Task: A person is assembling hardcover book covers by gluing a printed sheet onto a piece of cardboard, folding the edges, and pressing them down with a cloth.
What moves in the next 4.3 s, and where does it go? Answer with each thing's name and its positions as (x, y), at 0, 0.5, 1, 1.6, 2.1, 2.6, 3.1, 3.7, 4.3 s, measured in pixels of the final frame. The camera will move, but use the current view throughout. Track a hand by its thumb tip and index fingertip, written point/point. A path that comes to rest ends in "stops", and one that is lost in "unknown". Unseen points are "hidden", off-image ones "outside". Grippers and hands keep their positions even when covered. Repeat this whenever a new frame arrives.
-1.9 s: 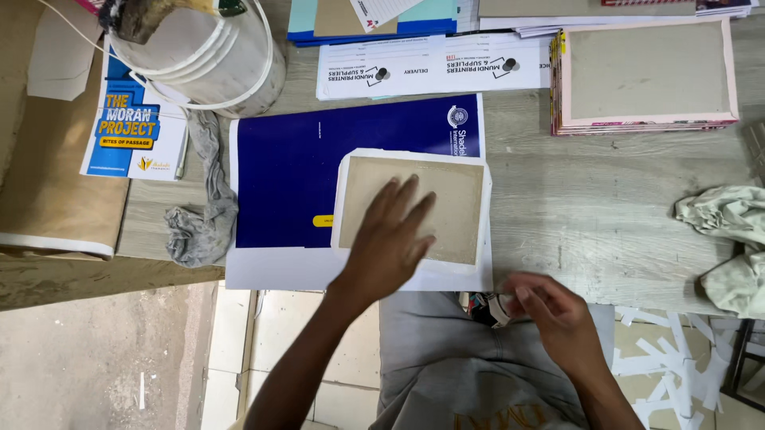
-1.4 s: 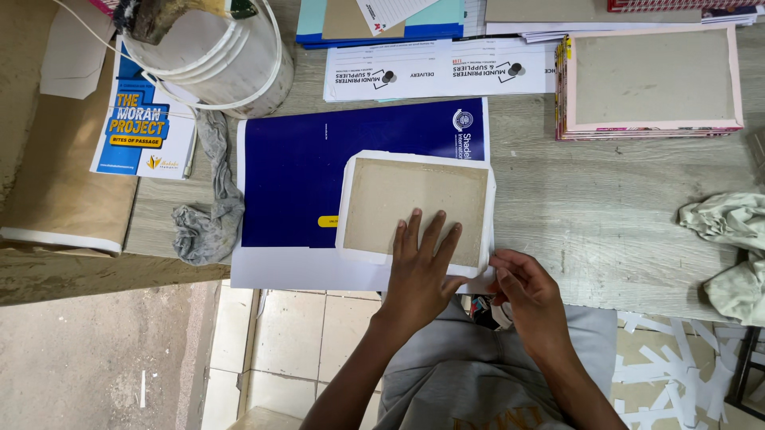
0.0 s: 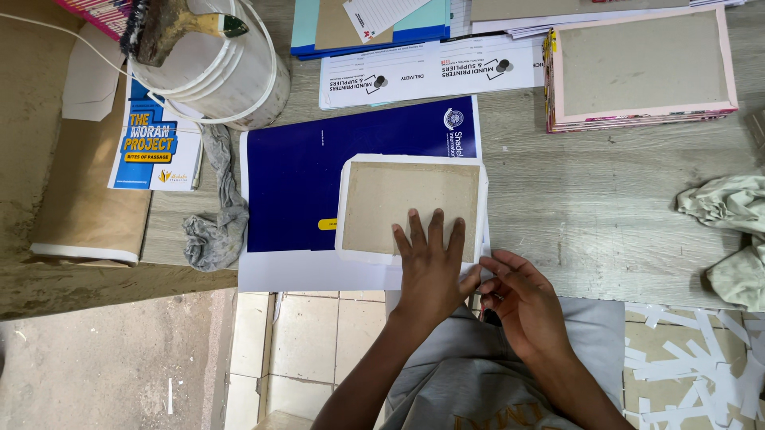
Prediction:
cardboard cover with glued printed sheet: (411, 210) (411, 210) (411, 210) (405, 208) (406, 206) (406, 205) (412, 207) (529, 283) (635, 270)
left hand: (479, 270)/(460, 228) (478, 271)/(460, 232) (476, 273)/(464, 255) (461, 266)/(458, 268) (471, 268)/(464, 259) (473, 265)/(466, 259) (467, 278)/(464, 275) (501, 271)/(499, 238) (535, 240)/(501, 228)
right hand: (500, 276)/(496, 262) (501, 277)/(495, 257) (501, 279)/(491, 260) (501, 272)/(491, 251) (505, 268)/(497, 254) (498, 269)/(490, 255) (499, 234)/(485, 225) (600, 286)/(612, 277) (703, 268)/(706, 232)

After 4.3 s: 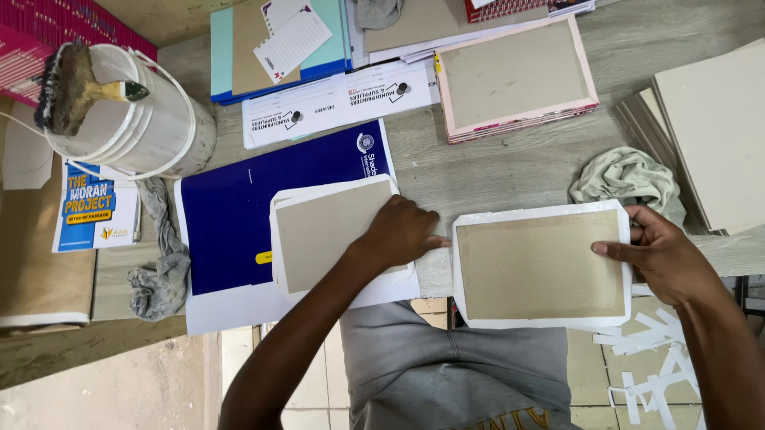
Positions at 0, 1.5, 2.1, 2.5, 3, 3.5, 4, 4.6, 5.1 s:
cardboard cover with glued printed sheet: (541, 266) (509, 255) (508, 252) (511, 256) (513, 256) (502, 254) (497, 247) (501, 260) (500, 272)
crumpled pale green cloth: (628, 183) (626, 176) (570, 170) (577, 171) (571, 165) (535, 158) (489, 150) (630, 197) (600, 150)
left hand: (452, 251)/(424, 243) (543, 248)/(556, 224) (540, 246)/(548, 241) (541, 245)/(544, 248) (551, 263)/(527, 222) (542, 259)/(500, 212) (541, 250)/(495, 232) (540, 255)/(489, 224) (496, 324)/(499, 325)
right hand: (598, 256)/(600, 222) (602, 247)/(615, 223) (551, 229)/(542, 216) (564, 237)/(552, 233) (565, 245)/(552, 240) (531, 236)/(520, 229) (460, 196)/(457, 194) (647, 254)/(628, 247) (558, 253)/(561, 229)

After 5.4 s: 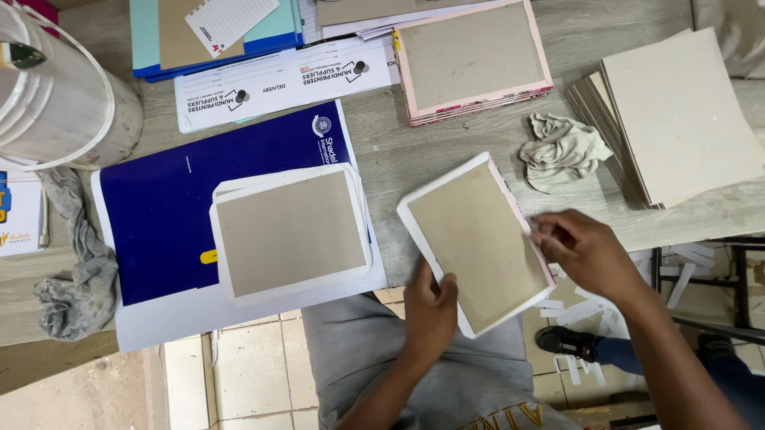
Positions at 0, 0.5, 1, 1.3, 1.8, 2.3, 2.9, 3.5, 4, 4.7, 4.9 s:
cardboard cover with glued printed sheet: (476, 245) (489, 240) (488, 208) (472, 225) (479, 232) (483, 229) (479, 230) (483, 224) (481, 227) (480, 226) (480, 232)
crumpled pale green cloth: (563, 153) (563, 153) (563, 153) (563, 153) (563, 153) (572, 152) (572, 149) (565, 152) (581, 158) (569, 153) (567, 150)
left hand: (451, 287)/(458, 271) (461, 213)/(471, 200) (438, 174)/(435, 166) (427, 180)/(435, 167) (495, 217)/(508, 193) (488, 212)/(496, 203) (489, 214)/(494, 213) (489, 211)/(495, 197) (489, 215)/(499, 189) (499, 209)/(496, 198) (499, 215)/(493, 194)
right hand: (537, 245)/(533, 228) (506, 223)/(494, 194) (520, 204)/(541, 175) (506, 222)/(540, 199) (527, 203)/(525, 192) (554, 217)/(540, 223) (528, 212)/(522, 220) (522, 206)/(516, 206) (547, 217)/(545, 228) (517, 205)/(514, 210) (516, 205)/(517, 211)

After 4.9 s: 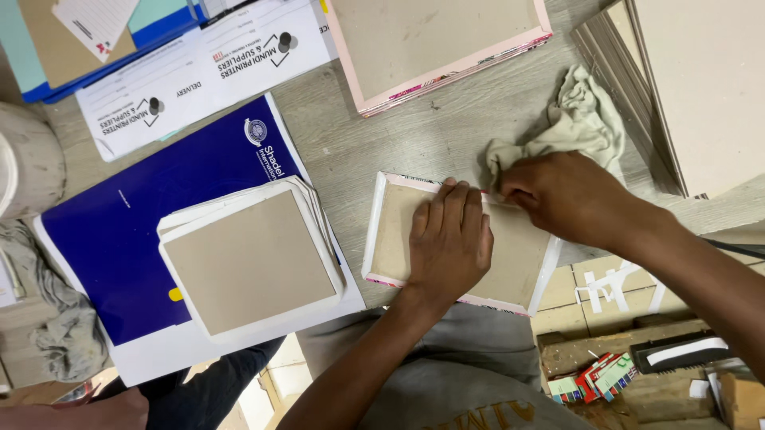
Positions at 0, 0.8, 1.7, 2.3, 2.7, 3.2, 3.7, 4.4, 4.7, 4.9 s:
cardboard cover with glued printed sheet: (463, 244) (453, 242) (461, 252) (476, 268) (469, 269) (489, 278) (512, 363) (549, 374) (570, 363) (563, 360)
crumpled pale green cloth: (571, 125) (440, 112) (597, 123) (602, 144) stops
left hand: (486, 218)/(476, 195) (463, 231)/(434, 207) (456, 236)/(431, 224) (467, 247)/(437, 205) (474, 253)/(446, 214) (465, 264)/(402, 203) (475, 336)/(481, 313) (464, 333)/(465, 344) (484, 320)/(490, 325) (486, 317)/(487, 328)
right hand: (508, 199)/(510, 206) (402, 180)/(412, 189) (633, 178)/(597, 167) (549, 216)/(540, 228) (572, 265)/(572, 258) (511, 247)/(507, 260) (492, 306)/(493, 319) (503, 315)/(504, 317) (509, 315)/(500, 305) (513, 316)/(506, 311)

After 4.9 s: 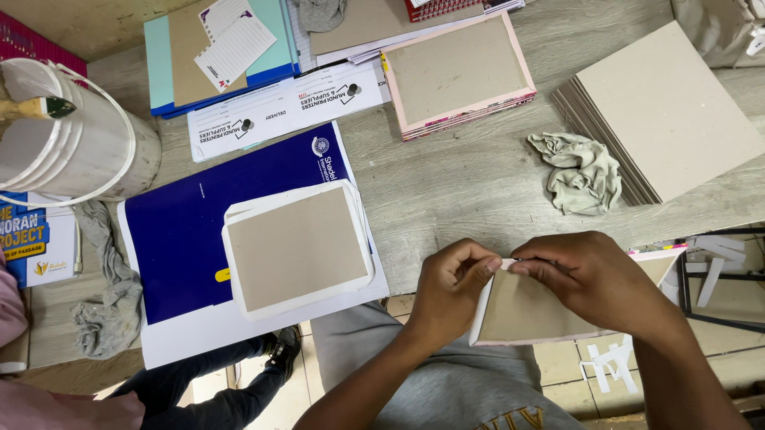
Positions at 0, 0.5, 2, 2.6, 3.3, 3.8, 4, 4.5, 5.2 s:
cardboard cover with glued printed sheet: (559, 301) (524, 273) (459, 263) (460, 248) (467, 240) (465, 254) (463, 254) stops
crumpled pale green cloth: (578, 172) (578, 172) (578, 172) (578, 172) (578, 172) (558, 146) (467, 140) (473, 142) (557, 150)
left hand: (499, 262)/(499, 275) (414, 267)/(474, 253) (414, 201)/(420, 213) (424, 191)/(435, 187) (468, 208)/(466, 181) (455, 224)/(461, 204) (453, 221)/(455, 219) (444, 214)/(452, 218) (444, 221)/(436, 194)
right hand: (519, 274)/(513, 276) (579, 230)/(574, 226) (550, 196)/(527, 197) (512, 194)/(501, 189) (468, 208)/(481, 183) (534, 192)/(531, 188) (441, 194)/(437, 197) (450, 199)/(447, 202) (479, 195)/(473, 190)

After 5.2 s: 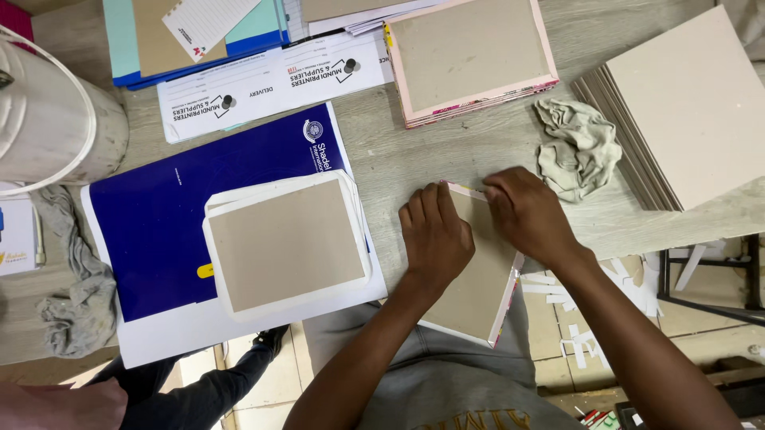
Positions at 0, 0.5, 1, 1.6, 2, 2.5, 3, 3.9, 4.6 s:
cardboard cover with glued printed sheet: (469, 265) (480, 258) (478, 265) (441, 218) (500, 349) (479, 340) (469, 349) (465, 306) (518, 339)
left hand: (452, 223)/(445, 193) (457, 211)/(457, 219) (449, 224)/(458, 205) (314, 192)/(321, 201) (512, 338)/(471, 341) (494, 313)/(491, 317) (480, 299)/(469, 314) (398, 251)/(401, 272) (480, 288)/(474, 294)
right hand: (491, 196)/(485, 190) (478, 186)/(492, 222) (525, 219)/(531, 243) (524, 257)/(545, 282) (509, 334)/(534, 327) (506, 322)/(494, 309) (496, 299)/(496, 306) (513, 294)/(515, 313) (494, 306)/(486, 303)

